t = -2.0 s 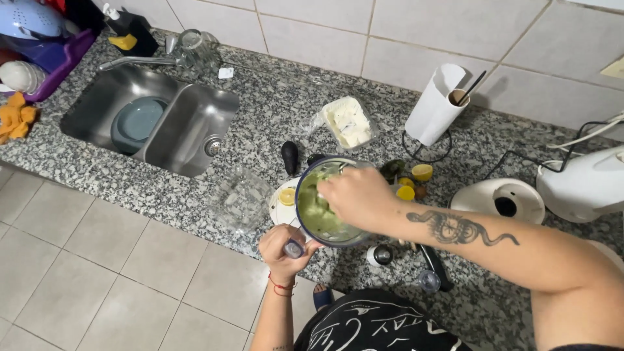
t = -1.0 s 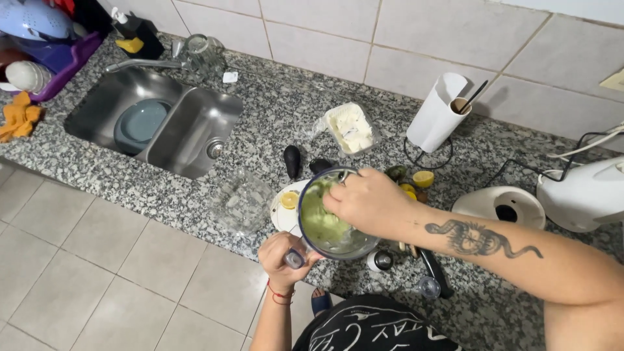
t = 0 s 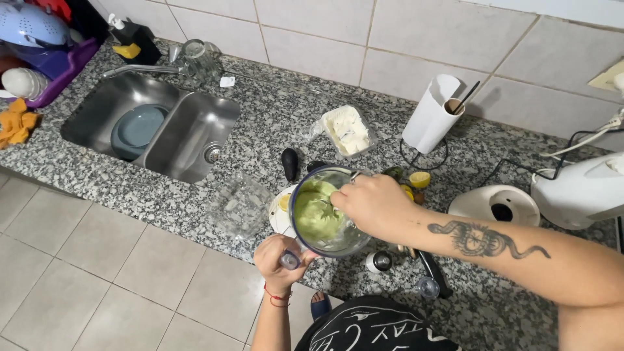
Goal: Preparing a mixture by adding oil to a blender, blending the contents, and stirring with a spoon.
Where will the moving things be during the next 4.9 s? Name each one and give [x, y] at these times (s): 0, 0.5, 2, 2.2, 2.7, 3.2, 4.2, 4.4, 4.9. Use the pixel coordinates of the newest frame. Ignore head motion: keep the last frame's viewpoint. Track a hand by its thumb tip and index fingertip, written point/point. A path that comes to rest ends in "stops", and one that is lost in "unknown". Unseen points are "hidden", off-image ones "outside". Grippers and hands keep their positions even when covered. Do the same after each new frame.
clear blender jar with handle: [328, 212] [330, 210] [331, 206] [330, 205] [329, 203] [310, 216] [349, 240] [354, 235] [354, 235]
metal spoon: [327, 200] [324, 196] [332, 210] [333, 204] [345, 201] [355, 204] [383, 252] [385, 252] [380, 242]
left hand: [317, 255]/[296, 256] [321, 253]/[298, 256] [319, 243]/[297, 254] [320, 243]/[299, 252] [319, 237]/[297, 249] [301, 249]/[283, 261] [335, 271]/[322, 272] [326, 278]/[311, 267] [394, 273]/[394, 288]
right hand: [357, 203]/[347, 204] [341, 197]/[335, 193] [348, 215]/[348, 215] [345, 214]/[350, 211] [363, 205]/[363, 205] [391, 195]/[385, 195] [418, 284]/[405, 274] [406, 296]/[395, 281] [395, 288]/[392, 282]

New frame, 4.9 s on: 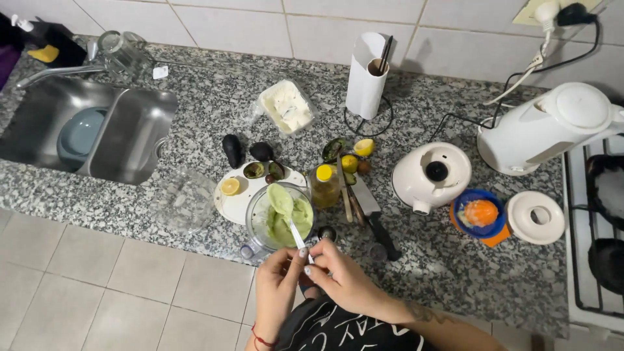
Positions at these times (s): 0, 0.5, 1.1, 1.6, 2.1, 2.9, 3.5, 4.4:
metal spoon: [292, 224] [268, 241] [260, 240] [255, 237] [252, 237] [213, 235] [142, 262] [132, 279]
small knife with brown wooden handle: [354, 200] [352, 196] [380, 173] [312, 214] [354, 208] [360, 241] [226, 293] [211, 262]
left hand: [305, 253]/[308, 267] [274, 265]/[279, 268] [256, 265]/[263, 277] [251, 267]/[259, 273] [246, 265]/[254, 273] [206, 267]/[216, 273] [131, 290]/[139, 299] [119, 307]/[125, 317]
right hand: [307, 268]/[308, 262] [352, 214]/[364, 211] [400, 188]/[394, 173] [327, 224]/[317, 208] [369, 216]/[363, 206] [371, 250]/[373, 244] [236, 306]/[229, 289] [209, 289]/[218, 268]

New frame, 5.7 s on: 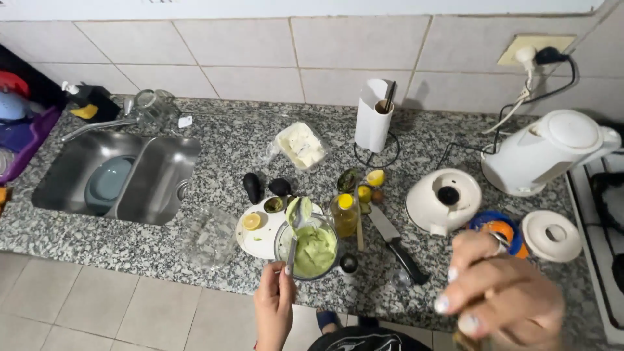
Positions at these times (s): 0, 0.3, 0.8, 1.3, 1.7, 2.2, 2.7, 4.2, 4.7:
metal spoon: [293, 239] [297, 238] [299, 250] [292, 256] [288, 257] [290, 264] [287, 280] [282, 267] [290, 266]
small knife with brown wooden handle: [464, 341] [388, 288] [336, 251] [360, 249] [329, 264] [320, 258] [330, 248] [327, 256] [322, 256]
left hand: [286, 271]/[292, 274] [287, 269]/[293, 274] [288, 281]/[292, 288] [270, 282]/[288, 282] [281, 284]/[287, 289] [282, 294]/[286, 298] [274, 309]/[274, 309] [271, 296]/[270, 287] [283, 295]/[283, 285]
right hand: outside/[462, 328] outside [359, 260]/[351, 246] [377, 263]/[370, 248] [347, 275]/[339, 262] [339, 267]/[331, 256] [350, 257]/[342, 244] [349, 270]/[340, 255] [342, 269]/[333, 255]

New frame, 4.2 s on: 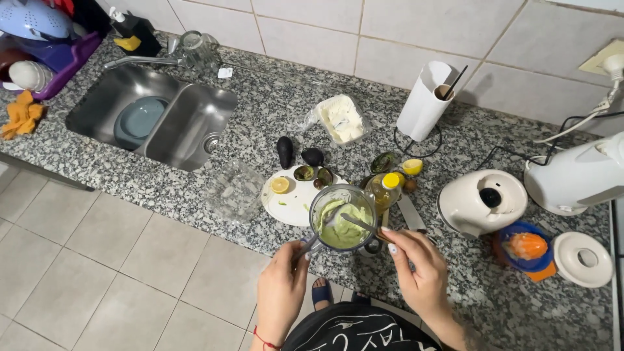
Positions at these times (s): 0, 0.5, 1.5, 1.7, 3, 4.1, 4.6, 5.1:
metal spoon: [318, 234] [327, 234] [306, 239] [309, 238] [322, 233] [303, 233] [322, 210] [332, 203]
small knife with brown wooden handle: [372, 230] [363, 230] [376, 227] [377, 226] [367, 233] [383, 221] hidden hidden
left hand: [304, 259]/[303, 251] [317, 260]/[317, 251] [295, 271]/[294, 264] [295, 267]/[295, 260] [311, 258]/[315, 263] [291, 258]/[292, 261] [297, 237]/[300, 237] [314, 225]/[318, 220]
right hand: [393, 248]/[387, 232] [380, 246]/[374, 231] [396, 245]/[390, 228] [398, 244]/[391, 228] [385, 244]/[380, 230] [402, 233]/[397, 218] outside outside

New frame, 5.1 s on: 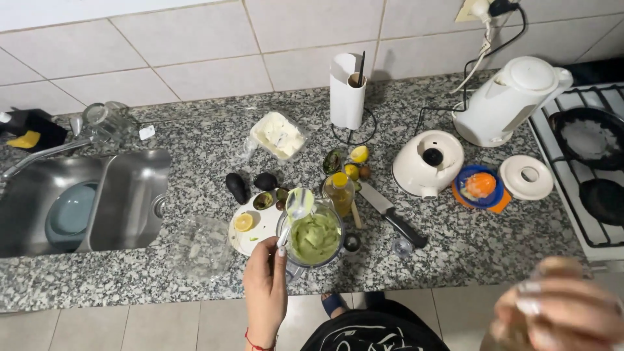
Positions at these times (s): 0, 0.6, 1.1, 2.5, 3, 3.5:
metal spoon: [290, 222] [394, 205] [430, 192] [443, 200] [439, 206] [451, 207]
small knife with brown wooden handle: hidden [422, 217] [464, 193] [483, 200] [500, 184] [477, 202]
left hand: [280, 251]/[283, 243] [390, 235]/[389, 233] [435, 224]/[434, 225] [449, 225]/[444, 229] [443, 232]/[441, 233] [449, 236]/[446, 234]
right hand: [504, 306]/[527, 301] [447, 226]/[431, 212] [487, 204]/[477, 189] [504, 210]/[498, 197] [521, 193]/[517, 179] [499, 201]/[494, 194]

